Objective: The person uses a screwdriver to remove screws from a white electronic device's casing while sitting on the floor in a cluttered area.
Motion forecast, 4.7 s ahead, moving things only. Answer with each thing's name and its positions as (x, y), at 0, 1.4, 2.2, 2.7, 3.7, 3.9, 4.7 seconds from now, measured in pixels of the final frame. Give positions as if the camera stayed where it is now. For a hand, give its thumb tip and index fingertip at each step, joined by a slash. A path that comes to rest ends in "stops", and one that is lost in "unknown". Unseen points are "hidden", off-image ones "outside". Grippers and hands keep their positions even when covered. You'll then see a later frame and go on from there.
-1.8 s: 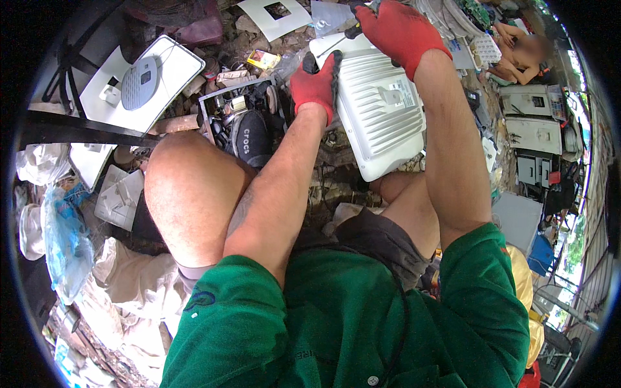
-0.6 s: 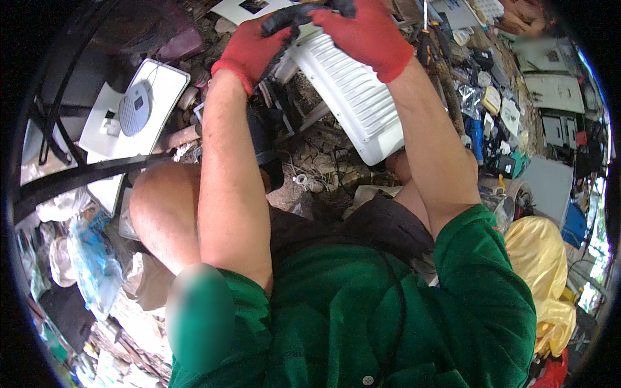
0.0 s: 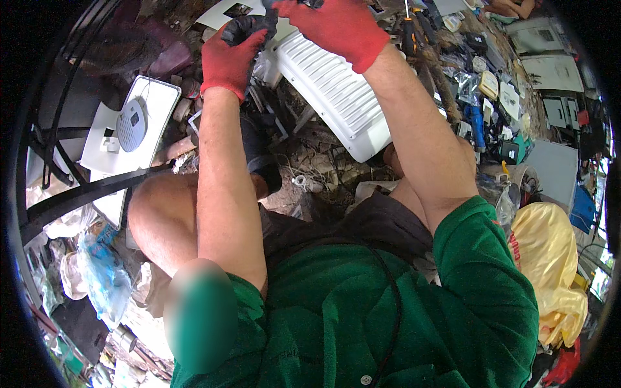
white ribbed electronic device: (340, 87) (340, 87) (340, 87) (334, 86) (386, 75) (409, 78) (463, 81)
yellow and black screwdriver: (275, 10) (269, 24) (276, 20) (288, 16) (487, 4) (502, 22) (530, 64)
left hand: (267, 30)/(259, 24) (257, 45)/(246, 39) (271, 53)/(267, 52) (266, 49)/(274, 47) (327, 34)/(320, 25) outside outside
right hand: (285, 7)/outside (274, 15)/outside (280, 9)/outside (295, 3)/outside (478, 9)/outside unknown

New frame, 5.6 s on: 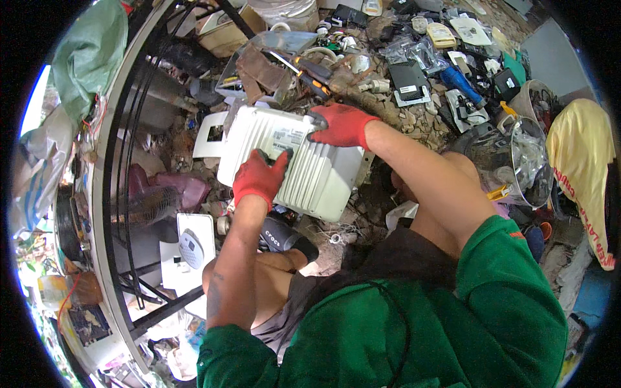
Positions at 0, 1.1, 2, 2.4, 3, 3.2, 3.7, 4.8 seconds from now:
white ribbed electronic device: (291, 162) (292, 170) (293, 174) (299, 179) stops
yellow and black screwdriver: hidden (327, 188) (341, 119) (343, 126) (313, 138) (313, 139) (310, 146) hidden
left hand: (284, 156)/(258, 161) (280, 173)/(263, 159) (282, 167)/(270, 153) (317, 162)/(314, 132) (319, 155)/(319, 138) (318, 154)/(315, 135) (318, 156)/(320, 138) (328, 153)/(331, 135)
right hand: (314, 140)/(312, 115) (327, 199)/(332, 183) (340, 128)/(328, 107) (345, 133)/(333, 114) (327, 148)/(305, 127) (328, 151)/(307, 128) (327, 142)/(331, 131) (343, 153)/(334, 139)

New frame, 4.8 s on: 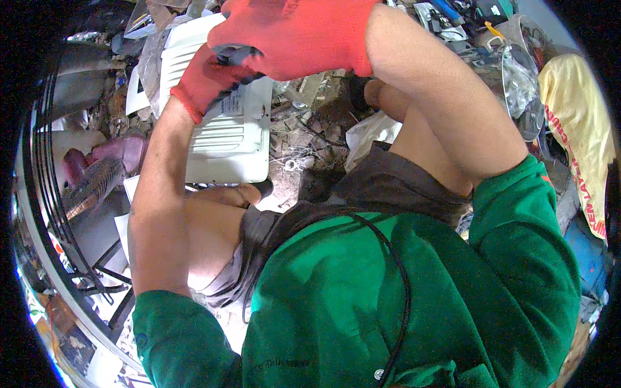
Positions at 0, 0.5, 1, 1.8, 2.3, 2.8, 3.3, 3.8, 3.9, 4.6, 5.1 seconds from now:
yellow and black screwdriver: hidden (240, 39) (239, 48) (251, 42) (272, 32) (257, 38) (242, 32) (243, 34) (240, 35) (248, 36) (251, 28)
left hand: (260, 64)/(263, 41) (253, 65)/(249, 46) (262, 64)/(258, 42) (272, 63)/(260, 55) (279, 54)/(274, 39) (272, 58)/(262, 38) (268, 52)/(257, 42) (270, 55)/(260, 39) (268, 56)/(257, 41) (274, 57)/(262, 39) (269, 63)/(256, 41)
right hand: (269, 54)/(256, 39) (258, 49)/(233, 28) (255, 52)/(221, 44) (271, 43)/(232, 15) (422, 95)/(409, 75) (407, 104)/(401, 85) (280, 75)/(286, 64) (280, 79)/(286, 72) (281, 78)/(286, 71) (281, 59)/(296, 29) (269, 49)/(256, 0)

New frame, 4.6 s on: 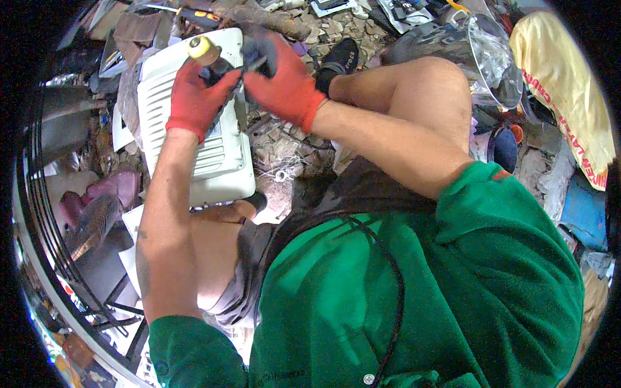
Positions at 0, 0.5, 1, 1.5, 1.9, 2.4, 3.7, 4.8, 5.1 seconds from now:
yellow and black screwdriver: (211, 58) (210, 51) (199, 70) (202, 62) (208, 53) (193, 58) (202, 40) (218, 24) (226, 28)
left hand: (239, 73)/(225, 59) (236, 81)/(219, 61) (214, 90)/(212, 71) (223, 85)/(216, 69) (228, 80)/(220, 63) (222, 78)/(215, 63) (213, 62)/(214, 51) (230, 56)/(224, 51) (233, 57)/(224, 53)
right hand: (245, 75)/(255, 42) (226, 69)/(204, 24) (218, 83)/(189, 54) (220, 68)/(205, 40) (215, 56)/(191, 32) (253, 83)/(260, 74) (244, 88)/(251, 85) (272, 24)/(268, 19) (96, 27)/(110, 9)

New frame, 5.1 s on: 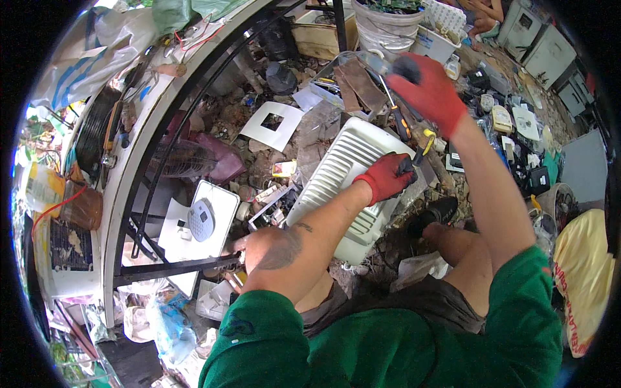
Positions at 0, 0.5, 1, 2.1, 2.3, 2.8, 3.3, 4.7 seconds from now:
yellow and black screwdriver: (421, 152) (424, 153) (417, 135) (420, 134) (419, 134) (404, 146) stops
left hand: (413, 174)/(408, 165) (415, 175)/(411, 164) (410, 156)/(410, 153) (414, 156)/(402, 153) (411, 157)/(399, 156) (410, 159)/(409, 149) (409, 162)/(408, 142) (414, 159)/(403, 148)
right hand: (395, 80)/(399, 73) (403, 40)/(400, 34) (426, 160)/(434, 115) (431, 148)/(431, 120) (427, 150)/(431, 125) (421, 160)/(414, 139) (421, 157)/(410, 135) (426, 151)/(415, 126)

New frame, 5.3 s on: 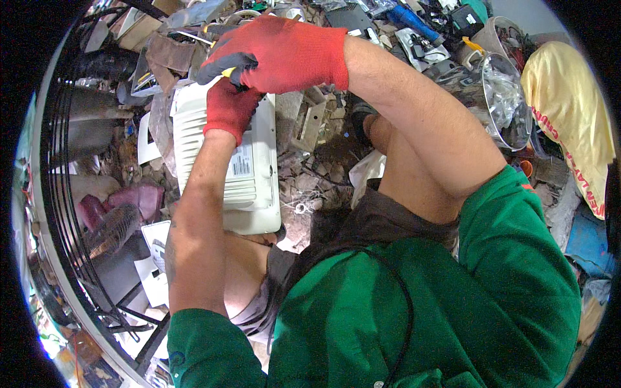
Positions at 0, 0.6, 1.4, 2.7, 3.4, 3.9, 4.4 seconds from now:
yellow and black screwdriver: (231, 75) (217, 83) (220, 80) (217, 76) (202, 74) (205, 72) (212, 64)
left hand: (262, 87)/(249, 78) (247, 93)/(241, 85) (250, 90)/(237, 77) (255, 82)/(240, 84) (239, 72)/(232, 75) stops
right hand: (236, 84)/(207, 75) (232, 92)/(199, 77) (233, 92)/(202, 76) (278, 94)/(281, 85) (270, 90)/(283, 82) (267, 91)/(278, 82) (179, 33)/(184, 34)

